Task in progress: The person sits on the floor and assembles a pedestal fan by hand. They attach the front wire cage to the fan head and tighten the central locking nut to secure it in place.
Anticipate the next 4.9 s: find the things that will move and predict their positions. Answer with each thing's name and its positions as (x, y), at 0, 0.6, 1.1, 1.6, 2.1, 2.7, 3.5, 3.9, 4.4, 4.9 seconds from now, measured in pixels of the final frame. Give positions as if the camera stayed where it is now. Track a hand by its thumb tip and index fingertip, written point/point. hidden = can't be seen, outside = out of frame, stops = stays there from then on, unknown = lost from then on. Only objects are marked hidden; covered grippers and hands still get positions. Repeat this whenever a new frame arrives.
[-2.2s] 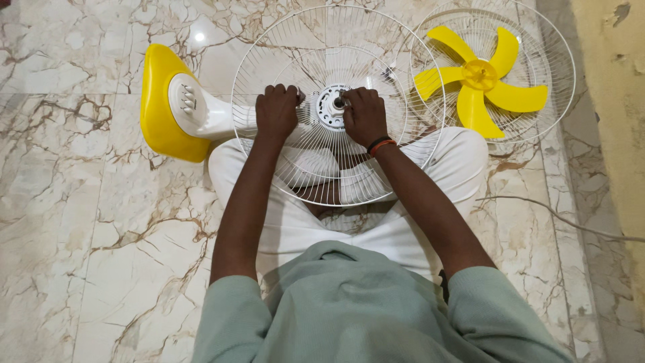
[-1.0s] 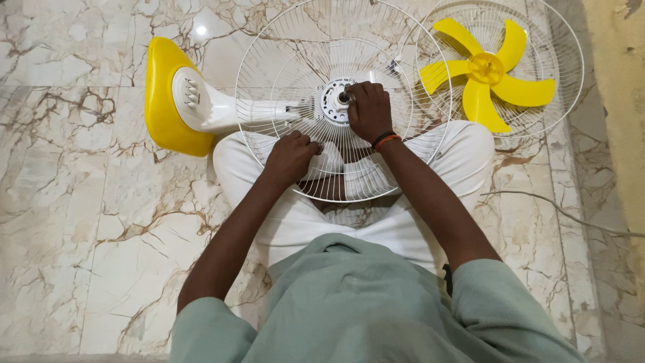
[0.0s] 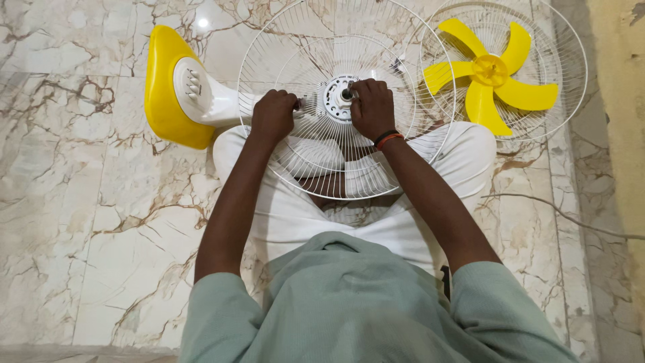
small dark cleaning rag: (298, 104) (307, 132) (322, 153) (305, 69) (304, 103) (331, 145) (360, 162) (316, 100) (354, 163) (359, 151)
left hand: (292, 108)/(295, 107) (299, 137)/(305, 136) (309, 161)/(320, 156) (297, 71)/(299, 72) (291, 109)/(297, 105) (321, 154)/(326, 152) (347, 169)/(353, 166) (308, 104)/(313, 99) (341, 169)/(351, 166) (350, 156)/(352, 154)

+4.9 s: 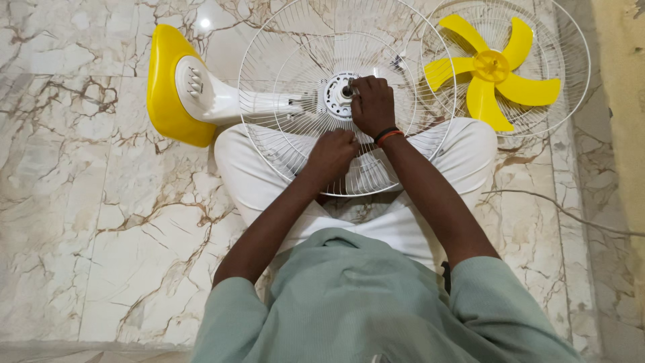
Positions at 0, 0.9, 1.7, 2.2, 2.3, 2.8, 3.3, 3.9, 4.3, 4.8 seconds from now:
small dark cleaning rag: (358, 147) hidden hidden (341, 113) (349, 112) (355, 156) (369, 137) (381, 123) (384, 91) (361, 119)
left hand: (349, 152)/(351, 150) (324, 123)/(327, 123) (341, 123)/(345, 121) (329, 119)/(335, 120) (339, 114)/(345, 116) (352, 163)/(350, 158) (356, 143)/(360, 139) (379, 124)/(378, 122) (330, 73)/(316, 49) (291, 95)/(276, 79)
right hand: (357, 98)/(353, 85) (357, 98)/(353, 85) (357, 99)/(353, 85) (356, 98)/(354, 85) (357, 94)/(356, 83) (364, 81)/(361, 81) (394, 84)/(393, 83) (386, 99)/(384, 92) (390, 91)/(397, 87) (368, 125)/(365, 118)

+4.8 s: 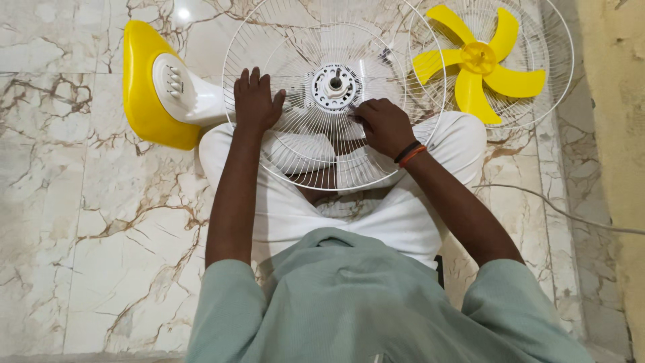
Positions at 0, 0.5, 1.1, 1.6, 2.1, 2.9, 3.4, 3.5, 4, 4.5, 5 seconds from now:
small dark cleaning rag: (354, 115) (341, 123) (343, 128) (368, 102) (375, 80) (370, 90) (365, 87) (364, 87) (366, 83) (348, 93) (313, 76)
left hand: (282, 93)/(266, 76) (310, 125)/(282, 72) (310, 149)/(295, 79) (310, 150)/(299, 79) (303, 147)/(296, 74) (313, 143)/(298, 76) (316, 142)/(296, 77) (317, 142)/(296, 76) (328, 146)/(295, 82) (326, 145)/(294, 80) (324, 140)/(294, 79)
right hand: (361, 122)/(358, 114) (348, 133)/(343, 127) (354, 139)/(345, 133) (379, 111)/(372, 106) (380, 88)/(375, 83) (374, 94)/(375, 90) (366, 90)/(371, 89) (367, 91)/(371, 89) (369, 84)/(371, 84) (350, 95)/(353, 96) (309, 93)/(307, 88)

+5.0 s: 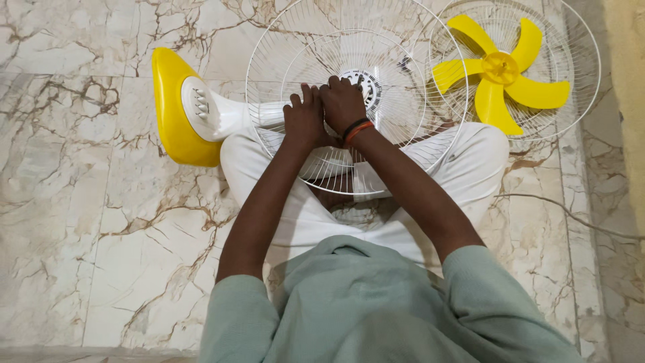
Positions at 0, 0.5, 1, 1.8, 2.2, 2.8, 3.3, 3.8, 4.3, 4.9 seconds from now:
small dark cleaning rag: (333, 84) (301, 66) (288, 122) (353, 161) (411, 89) (413, 70) (381, 144) hidden hidden (319, 32)
left hand: (341, 148)/(313, 86) (266, 76)/(235, 63) (266, 87)/(252, 73) (263, 89)/(250, 74) (266, 94)/(252, 76) (264, 97)/(250, 75) (264, 94)/(248, 74) (262, 92)/(248, 72) (262, 93)/(247, 74) (268, 90)/(248, 71)
right hand: (328, 100)/(326, 95) (304, 68)/(306, 65) (298, 128)/(290, 124) (367, 164)/(358, 166) (417, 89)/(416, 88) (420, 81)/(417, 77) (388, 157)/(389, 153) (330, 154)/(330, 150) (289, 99)/(288, 100) (321, 34)/(327, 25)

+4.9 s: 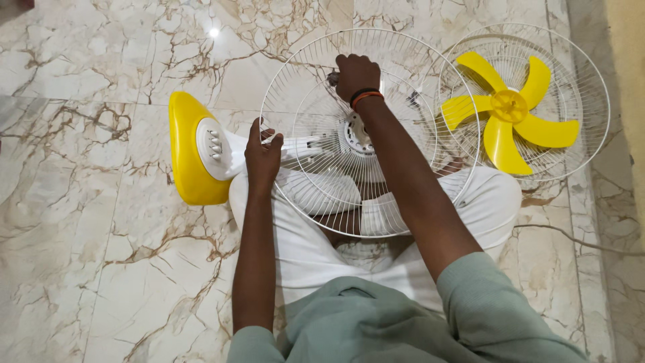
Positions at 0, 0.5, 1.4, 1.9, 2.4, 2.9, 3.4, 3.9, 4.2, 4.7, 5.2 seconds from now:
small dark cleaning rag: (334, 78) (309, 91) (346, 58) (351, 74) (353, 65) (332, 74) (420, 105) (414, 162) (393, 182) (350, 196) (299, 174)
right hand: (336, 80)/(342, 71) (313, 94)/(315, 95) (353, 69)/(351, 67) (351, 78)/(355, 74) (361, 75)/(357, 73) (336, 81)/(338, 79) (428, 108)/(424, 106) (419, 174)/(417, 170) (396, 190)/(397, 189) (352, 202)/(352, 201) (302, 179)/(302, 179)

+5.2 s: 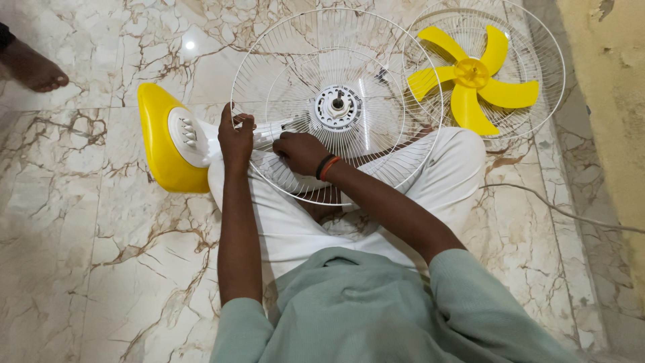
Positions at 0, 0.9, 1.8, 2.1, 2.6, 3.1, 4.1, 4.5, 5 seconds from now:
small dark cleaning rag: (278, 149) (395, 108) (342, 169) (393, 124) (378, 150) (315, 166) (398, 141) (360, 160) (338, 175)
left hand: (249, 117)/(233, 101) (250, 117)/(234, 101) (250, 117)/(234, 101) (250, 116)/(234, 100) (251, 116)/(235, 100) (250, 116)/(234, 99) (250, 116)/(220, 103) (251, 116)/(232, 101) (253, 115)/(235, 102)
right hand: (282, 154)/(281, 154) (400, 115)/(398, 114) (349, 179)/(348, 179) (397, 130)/(397, 128) (382, 154)/(380, 152) (323, 171)/(314, 166) (401, 144)/(400, 143) (364, 164)/(363, 163) (343, 179)/(340, 179)

